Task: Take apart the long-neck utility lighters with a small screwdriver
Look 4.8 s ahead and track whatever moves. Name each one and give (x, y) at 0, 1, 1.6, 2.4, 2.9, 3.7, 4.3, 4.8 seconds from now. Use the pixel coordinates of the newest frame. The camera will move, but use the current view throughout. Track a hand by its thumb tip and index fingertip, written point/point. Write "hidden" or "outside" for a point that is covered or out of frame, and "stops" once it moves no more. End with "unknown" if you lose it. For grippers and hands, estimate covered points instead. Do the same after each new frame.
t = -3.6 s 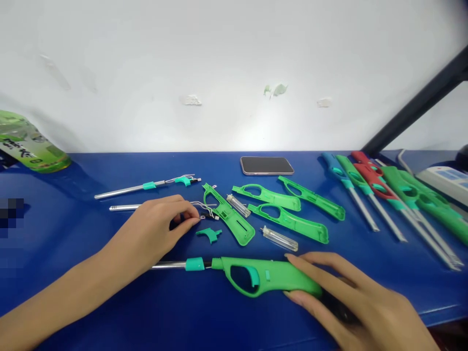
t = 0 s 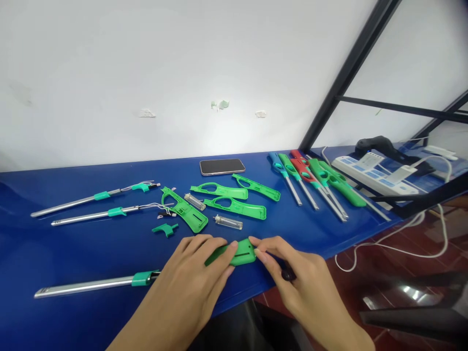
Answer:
green long-neck utility lighter: (168, 271) (166, 264) (163, 266) (170, 272) (178, 270) (178, 275) (177, 278) (178, 281)
small screwdriver with red and purple handle: (287, 271) (285, 298) (272, 296) (274, 300) stops
left hand: (227, 260)/(239, 248) (207, 268)/(234, 244) (223, 263)/(234, 251) (128, 280)/(137, 241) (146, 278)/(151, 268) (148, 286)/(165, 266) (156, 285)/(172, 275) (150, 297)/(164, 288)
right hand: (262, 253)/(253, 255) (263, 270)/(256, 284) (253, 270)/(243, 274) (253, 273)/(246, 283) (248, 271)/(238, 287) (252, 271)/(242, 287) (253, 272)/(240, 285) (258, 274)/(242, 286)

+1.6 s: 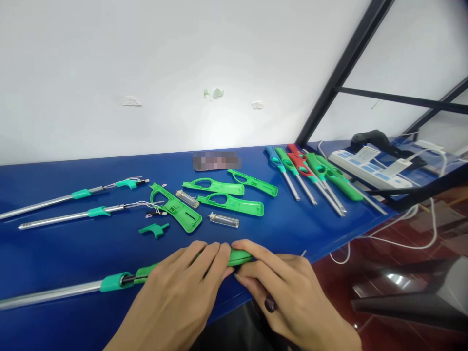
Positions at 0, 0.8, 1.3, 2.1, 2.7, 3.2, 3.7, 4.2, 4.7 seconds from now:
green long-neck utility lighter: (148, 274) (157, 279) (166, 277) (166, 283) (165, 286) (166, 290) stops
left hand: (217, 268)/(229, 252) (109, 290)/(120, 245) (127, 290)/(135, 275) (130, 298)/(152, 272) (138, 298)/(159, 283) (132, 312)/(150, 298) (135, 300)/(145, 305) (110, 312)/(120, 299) (133, 312)/(143, 285)
right hand: (251, 274)/(240, 277) (251, 277)/(243, 287) (244, 275)/(234, 291) (249, 274)/(238, 292) (250, 276)/(236, 290) (255, 277)/(238, 291) stops

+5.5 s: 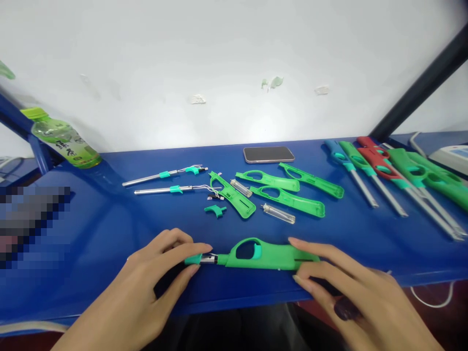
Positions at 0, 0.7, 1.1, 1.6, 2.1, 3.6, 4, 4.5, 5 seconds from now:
green long-neck utility lighter: (233, 256) (233, 254) (232, 253) (233, 253) (234, 254) (236, 258) (233, 254) (234, 246) (238, 247)
small screwdriver with red and purple handle: (347, 308) (346, 307) (346, 307) (346, 306) (348, 307) (349, 310) (344, 305) (334, 294) (334, 292)
left hand: (201, 261)/(210, 246) (205, 258)/(214, 244) (203, 257)/(216, 250) (199, 255)/(215, 252) (204, 256)/(216, 249) (222, 269)/(232, 254) (217, 256)/(231, 258) (219, 247)/(227, 256) (228, 251)/(248, 239)
right hand: (316, 279)/(296, 279) (316, 279)/(296, 279) (316, 277)/(296, 279) (315, 275)/(298, 279) (316, 276)/(298, 279) (316, 277)/(300, 282) (313, 273)/(297, 279) (306, 265)/(294, 271) (306, 267)/(293, 273)

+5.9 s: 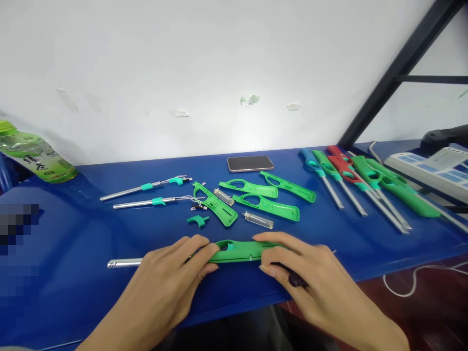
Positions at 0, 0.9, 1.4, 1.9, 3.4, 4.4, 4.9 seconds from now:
green long-neck utility lighter: (212, 253) (206, 261) (205, 261) (207, 263) (205, 260) stops
small screwdriver with red and purple handle: (297, 278) (294, 294) (296, 298) (298, 300) (323, 277) (320, 288) (342, 291)
tiny silver screw: hidden hidden hidden hidden (282, 249) (279, 255) (277, 258)
left hand: (210, 259)/(220, 253) (190, 274)/(208, 235) (179, 271)/(186, 258) (184, 268)/(204, 257) (271, 265)/(277, 258) (268, 261)/(277, 256) (266, 264)/(275, 258)
right hand: (274, 263)/(262, 273) (292, 275)/(260, 278) (294, 278)/(260, 278) (285, 273)/(263, 281) (294, 249)/(286, 254) (292, 259)/(276, 260) (307, 260)/(288, 245)

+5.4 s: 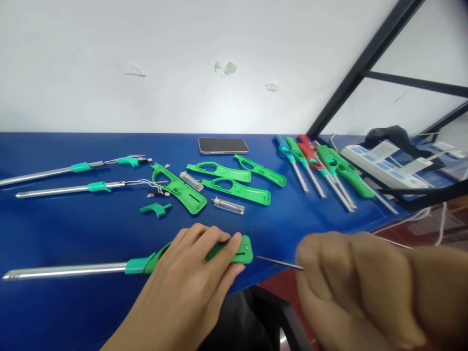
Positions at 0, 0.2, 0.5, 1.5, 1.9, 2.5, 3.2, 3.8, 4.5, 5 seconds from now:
small screwdriver with red and purple handle: (300, 267) (280, 257) (277, 255) (277, 252) (267, 244) (257, 232) (254, 220) (268, 228) (264, 232) (269, 232)
right hand: (341, 271)/(379, 333) (329, 256)/(380, 317) (342, 260)/(371, 318) unknown

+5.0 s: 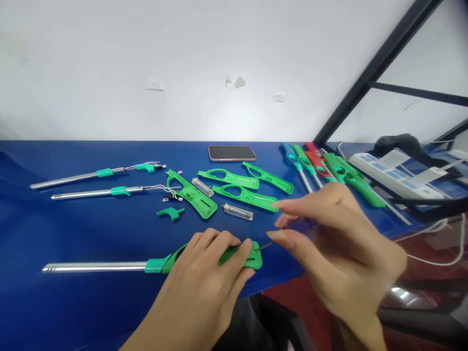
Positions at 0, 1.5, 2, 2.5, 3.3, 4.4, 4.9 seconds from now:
green long-neck utility lighter: (170, 262) (169, 263) (169, 262) (170, 262) (184, 258) (182, 263) (160, 271)
small screwdriver with red and purple handle: (282, 237) (283, 232) (282, 234) (282, 233) (278, 247) hidden hidden
left hand: (245, 260)/(254, 247) (245, 260)/(253, 247) (246, 260)/(254, 248) (247, 261)/(254, 247) (254, 276)/(251, 255) (243, 269)/(255, 247) (251, 283)/(234, 272)
right hand: (277, 229)/(280, 203) (285, 226)/(292, 204) (282, 229)/(277, 207) (282, 225)/(279, 203) (275, 243)/(275, 223) unknown

